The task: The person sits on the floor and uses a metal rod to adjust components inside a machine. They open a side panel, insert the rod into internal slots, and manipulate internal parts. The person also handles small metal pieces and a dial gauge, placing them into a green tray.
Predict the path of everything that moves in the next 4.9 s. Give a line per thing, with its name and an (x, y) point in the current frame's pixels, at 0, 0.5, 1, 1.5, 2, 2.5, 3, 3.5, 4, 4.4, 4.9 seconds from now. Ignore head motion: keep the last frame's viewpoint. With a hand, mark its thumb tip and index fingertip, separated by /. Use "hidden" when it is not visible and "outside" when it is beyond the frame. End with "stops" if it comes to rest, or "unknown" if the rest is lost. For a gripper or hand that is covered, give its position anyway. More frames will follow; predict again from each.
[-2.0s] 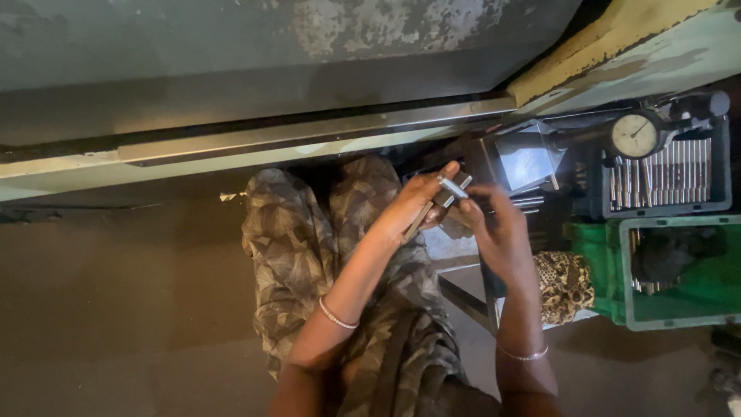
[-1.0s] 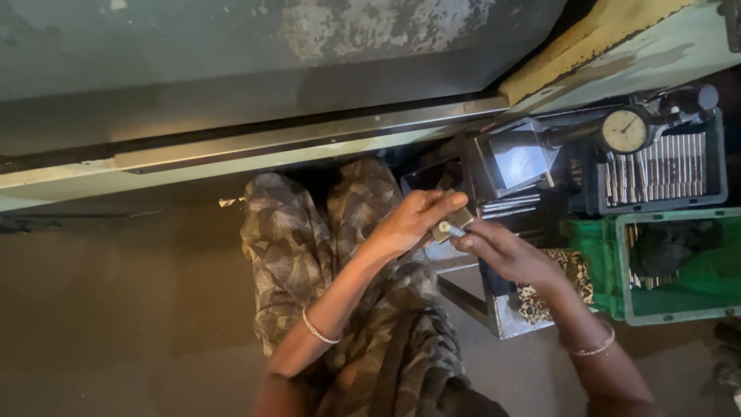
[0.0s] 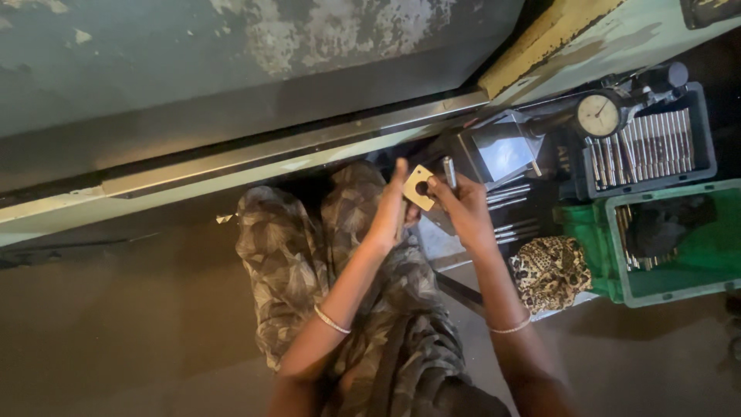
machined steel rod: (450, 175) (408, 192) (482, 168) (532, 139) hidden hidden hidden hidden hidden hidden hidden
small square metal gauge with hole: (421, 188) (410, 188) (431, 187) (435, 198) (456, 214) (449, 224) (447, 215) (444, 229) hidden hidden hidden
long flat metal gauge: (401, 219) hidden hidden hidden hidden hidden hidden (441, 240) (435, 239) (419, 236) (419, 236)
plain steel rod: hidden hidden hidden hidden hidden hidden hidden (486, 239) (426, 202) (444, 77) outside
left hand: (400, 166)/(415, 191) (392, 158)/(410, 167) (425, 168)/(436, 164) (434, 182)/(442, 182) (458, 197)/(465, 199) (454, 208)/(460, 208) (470, 219)/(456, 194) (439, 215)/(445, 213) (375, 173)/(361, 142) (253, 2)/outside unknown
right hand: (433, 182)/(430, 188) (402, 201)/(414, 197) (478, 177)/(486, 174) (533, 151)/(544, 143) (616, 139)/(624, 132) (600, 155)/(613, 145) (500, 193)/(521, 193) (483, 218)/(525, 205) (395, 191)/(388, 176) (416, 39)/outside outside

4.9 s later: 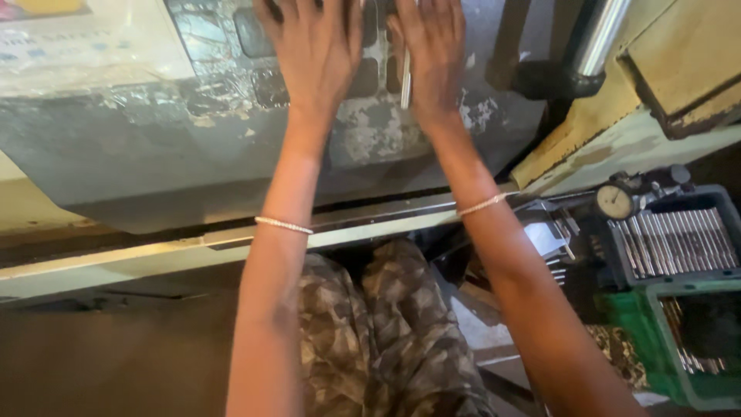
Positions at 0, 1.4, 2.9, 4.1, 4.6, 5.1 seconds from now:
plain steel rod: (408, 60) (407, 40) stops

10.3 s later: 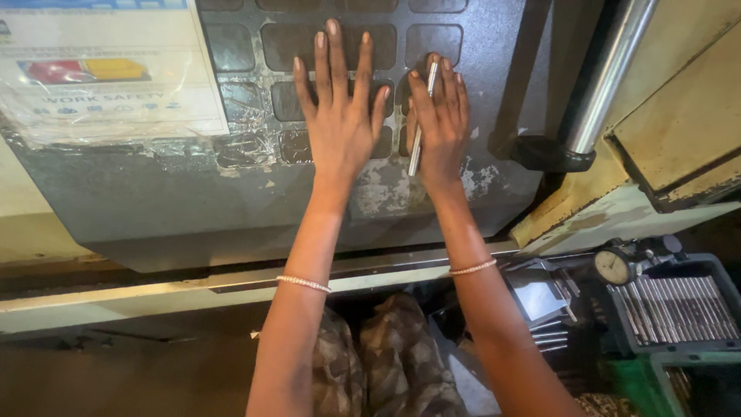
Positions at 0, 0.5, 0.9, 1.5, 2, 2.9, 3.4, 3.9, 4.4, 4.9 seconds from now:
left hand: (386, 84)/(365, 36) (387, 82)/(367, 33) (387, 81)/(367, 30) (384, 86)/(364, 35) (382, 90)/(363, 42) (382, 90)/(359, 45) (383, 92)/(345, 50) (382, 92)/(348, 53) (382, 92)/(348, 55) (382, 91)/(349, 62)

